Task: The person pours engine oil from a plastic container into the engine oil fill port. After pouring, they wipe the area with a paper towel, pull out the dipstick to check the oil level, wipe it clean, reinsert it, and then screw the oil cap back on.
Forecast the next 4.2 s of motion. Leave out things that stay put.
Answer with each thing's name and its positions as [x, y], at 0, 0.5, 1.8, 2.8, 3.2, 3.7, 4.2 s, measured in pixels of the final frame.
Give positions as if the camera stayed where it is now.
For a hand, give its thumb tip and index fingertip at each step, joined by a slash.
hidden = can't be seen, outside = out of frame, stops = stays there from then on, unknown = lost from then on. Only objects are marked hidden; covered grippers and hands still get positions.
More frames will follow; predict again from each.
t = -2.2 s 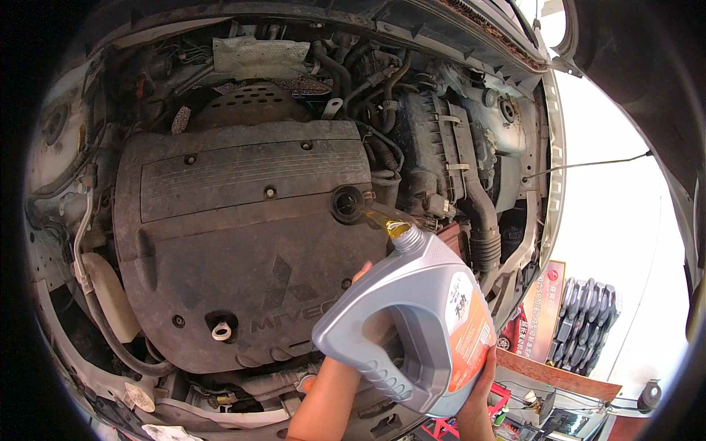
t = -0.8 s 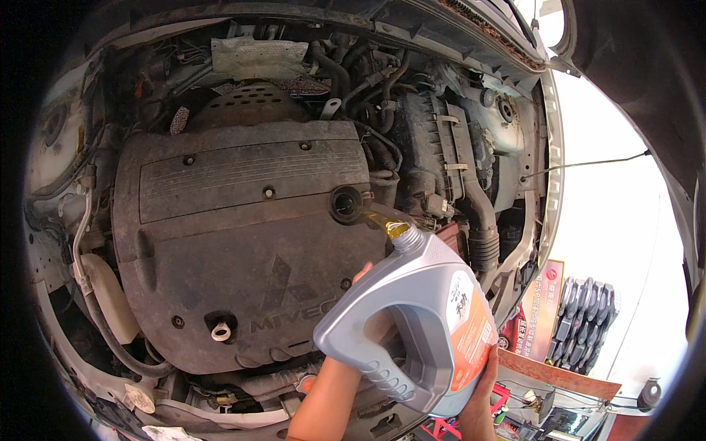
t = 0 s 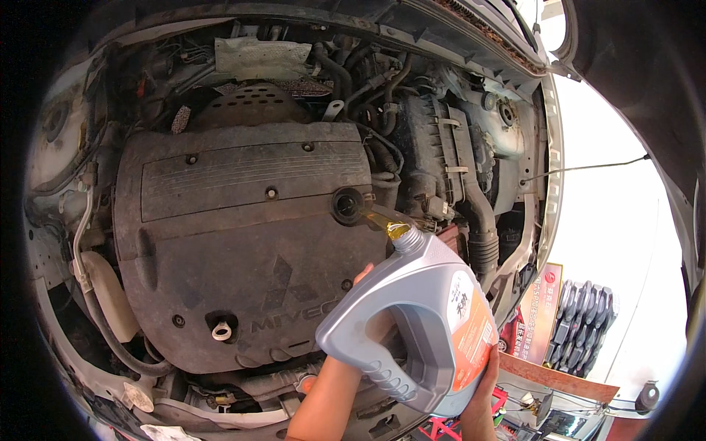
right hand: [498, 347]/[473, 335] [499, 346]/[473, 335] [502, 343]/[478, 331] [504, 341]/[480, 329] [506, 341]/[483, 329] [510, 341]/[484, 329] [511, 336]/[486, 325]

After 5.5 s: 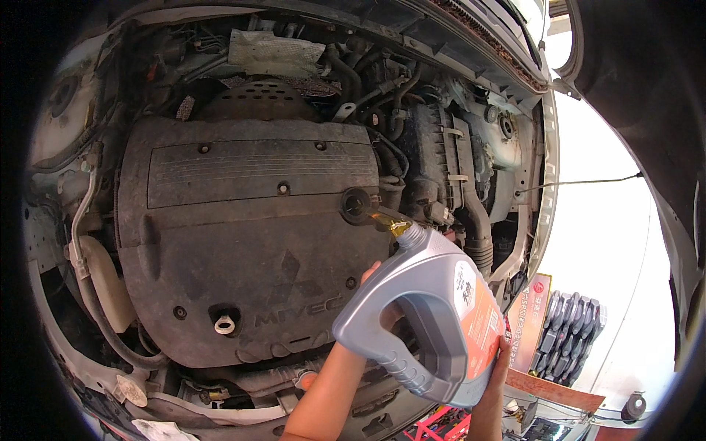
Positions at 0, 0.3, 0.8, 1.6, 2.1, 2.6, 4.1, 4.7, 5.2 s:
gray engine oil jug with orange label: [428, 309] [429, 308] [429, 307] [431, 304] [432, 304] [434, 302] [440, 295] [444, 293] [447, 290]
left hand: [376, 259]/[403, 263] [376, 258]/[403, 264] [377, 258]/[403, 262] [378, 255]/[406, 258] [377, 256]/[406, 259] [377, 255]/[408, 258] [372, 255]/[413, 253] stops
right hand: [506, 337]/[484, 326] [507, 336]/[486, 325] [509, 336]/[489, 324] [513, 333]/[492, 322] [515, 330]/[496, 320] [517, 328]/[498, 318] [524, 320]/[506, 311] [529, 314]/[512, 305] [533, 307]/[517, 298]

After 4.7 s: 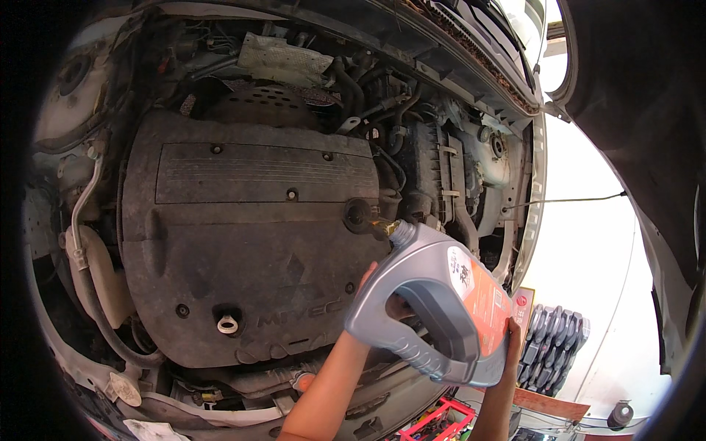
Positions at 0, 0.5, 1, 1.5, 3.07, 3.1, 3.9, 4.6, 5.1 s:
gray engine oil jug with orange label: [434, 299] [437, 296] [439, 293] [442, 288] [451, 276] [451, 276] [455, 265] [455, 251] [456, 235]
left hand: [372, 262]/[404, 262] [374, 261]/[407, 261] [369, 260]/[406, 258] [369, 258]/[408, 255] [367, 261]/[402, 256] [367, 260]/[401, 256] [364, 259]/[396, 252] [362, 258]/[387, 246] [358, 255]/[389, 246]
right hand: [513, 320]/[497, 312] [517, 313]/[501, 305] [523, 308]/[505, 300] [528, 302]/[510, 295] [542, 269]/[526, 266] [542, 268]/[526, 265] [547, 256]/[531, 254] [552, 233]/[534, 232] [551, 198]/[536, 206]

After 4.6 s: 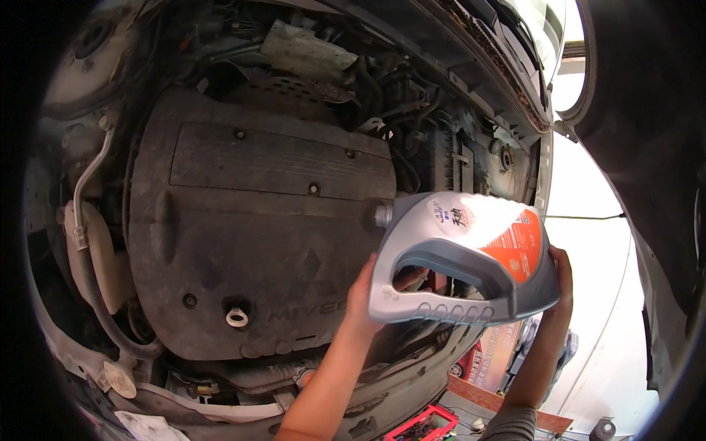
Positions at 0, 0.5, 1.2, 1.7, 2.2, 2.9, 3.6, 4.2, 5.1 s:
gray engine oil jug with orange label: [463, 256] [467, 240] [475, 224] [474, 205] [473, 180] [471, 168] [465, 159] [465, 161] [468, 165]
left hand: [373, 255]/[398, 246] [370, 252]/[400, 245] [384, 250]/[395, 240] [381, 245]/[395, 236] [329, 304]/[324, 281] [228, 380]/[216, 366] [236, 382]/[224, 376] [236, 379]/[225, 378] [232, 375]/[223, 370]
right hand: [555, 246]/[537, 243] [557, 213]/[542, 219] [593, 190]/[584, 181] [454, 249]/[454, 237] [440, 218]/[435, 226] [433, 194]/[431, 200] [442, 175]/[437, 189] [443, 170]/[438, 183] [457, 163]/[449, 169]

